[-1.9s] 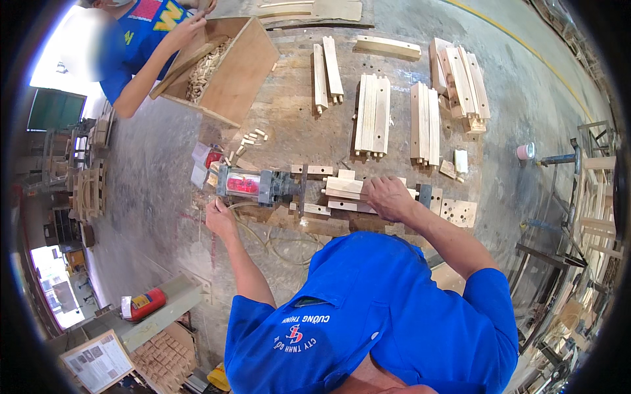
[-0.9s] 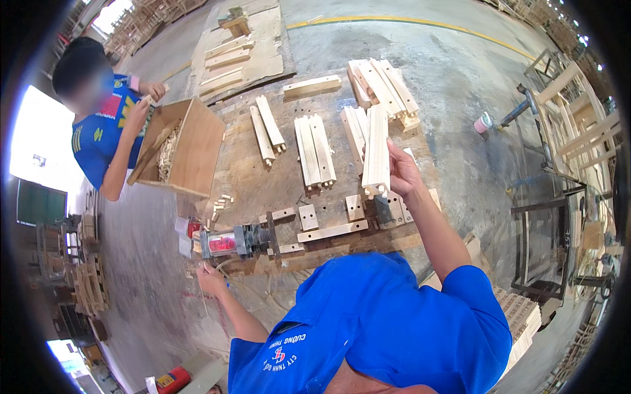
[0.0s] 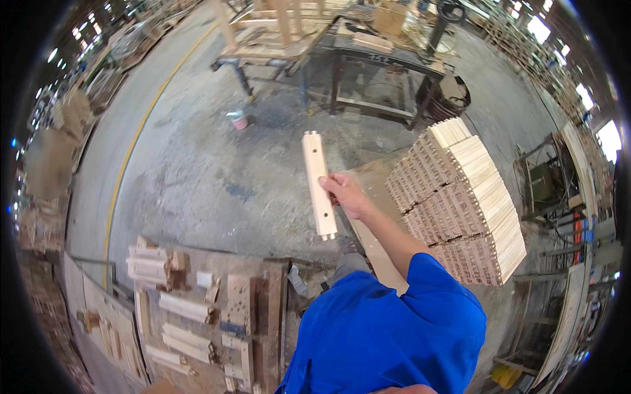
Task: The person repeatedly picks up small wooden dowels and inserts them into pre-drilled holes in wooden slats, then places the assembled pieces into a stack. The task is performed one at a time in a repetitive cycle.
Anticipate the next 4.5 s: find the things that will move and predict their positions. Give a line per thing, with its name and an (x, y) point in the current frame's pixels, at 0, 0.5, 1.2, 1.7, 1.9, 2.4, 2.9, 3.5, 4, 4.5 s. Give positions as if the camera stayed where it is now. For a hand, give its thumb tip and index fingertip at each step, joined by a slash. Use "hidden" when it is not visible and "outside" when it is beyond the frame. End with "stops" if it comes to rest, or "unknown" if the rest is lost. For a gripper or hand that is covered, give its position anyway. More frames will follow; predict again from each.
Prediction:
bundle of doweled wooden slats: (318, 185) (453, 131) (456, 139) (451, 137) (449, 135) (450, 134) (452, 134) hidden hidden hidden
left hand: (268, 330)/(265, 329) (321, 244)/(317, 247) (319, 244)/(315, 248) (321, 256)/(318, 261) (322, 260)/(318, 264) (324, 267)/(321, 273) (325, 280)/(323, 285) (316, 318)/(318, 321) (332, 371)/(329, 373) (358, 371)/(362, 371)
right hand: (320, 179)/(317, 183) (450, 125)/(456, 134) (455, 131)/(467, 132) (442, 134)/(445, 132) (435, 137)/(440, 131) (436, 133)/(445, 126) (438, 131)/(447, 124) (352, 243)/(348, 235) (334, 291)/(330, 283) (296, 305)/(289, 299)

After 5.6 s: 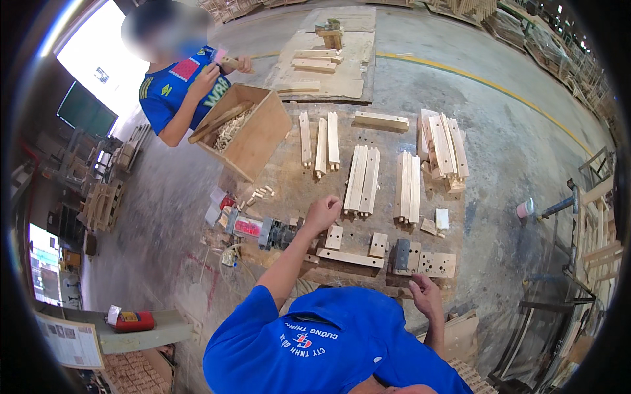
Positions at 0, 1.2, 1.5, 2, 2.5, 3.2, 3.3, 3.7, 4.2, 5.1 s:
bundle of doweled wooden slats: (357, 179) (360, 183) (369, 234) (468, 290) (506, 378) outside outside outside outside hidden
left hand: (341, 202)/(339, 202) (359, 188)/(349, 168) (377, 242)/(387, 225) (437, 292)/(451, 271) (452, 321)/(460, 312) (463, 309)/(468, 299) (462, 312)/(467, 301) (459, 308)/(461, 296) (456, 312)/(460, 300) (459, 318)/(464, 307)
right hand: (411, 283)/(413, 275) (394, 260)/(399, 249) (390, 252)/(393, 224) (455, 317)/(473, 313) (501, 380)/(496, 388) outside outside outside outside (449, 359)/(445, 359)

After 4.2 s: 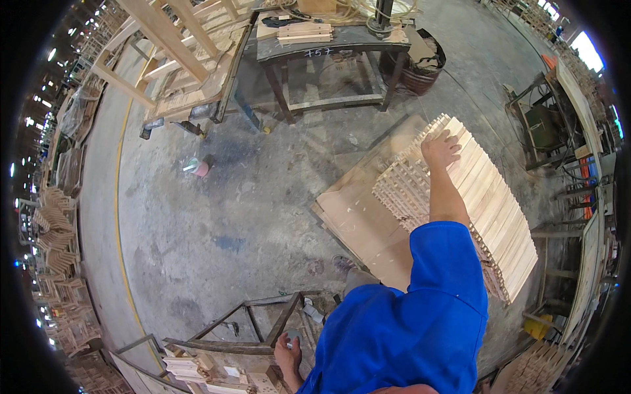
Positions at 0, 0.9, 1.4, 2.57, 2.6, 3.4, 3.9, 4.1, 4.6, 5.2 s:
left hand: (297, 339)/(286, 334) (302, 335)/(291, 327) (304, 356)/(294, 347) (311, 383)/(301, 377) (311, 383)/(301, 377) (306, 358)/(298, 350) (280, 335)/(274, 332) (281, 334)/(276, 334) (279, 333)/(274, 336) (273, 334)/(275, 336)
right hand: (430, 136)/(450, 129) (360, 286)/(363, 278) (395, 319)/(398, 322) (360, 326)/(365, 327) (360, 325)/(365, 327) (359, 304)/(365, 305) (343, 252)/(347, 254) (344, 244)/(349, 249) (329, 255)/(334, 257) (345, 258)/(348, 259)

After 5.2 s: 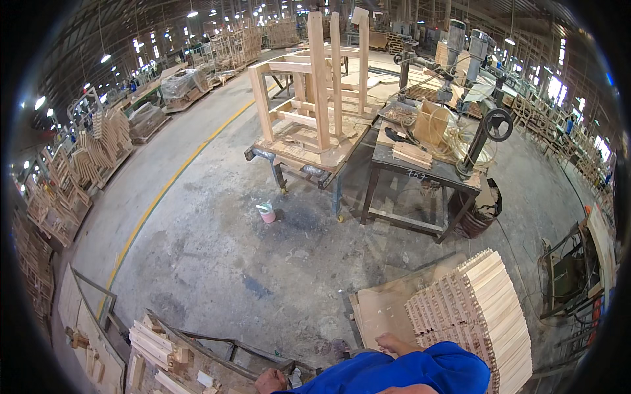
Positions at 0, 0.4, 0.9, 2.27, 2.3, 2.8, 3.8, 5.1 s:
right hand: (372, 339)/(373, 341) (370, 337)/(370, 341) (374, 339)/(375, 342) (365, 334)/(367, 338) (365, 334)/(367, 338) stops

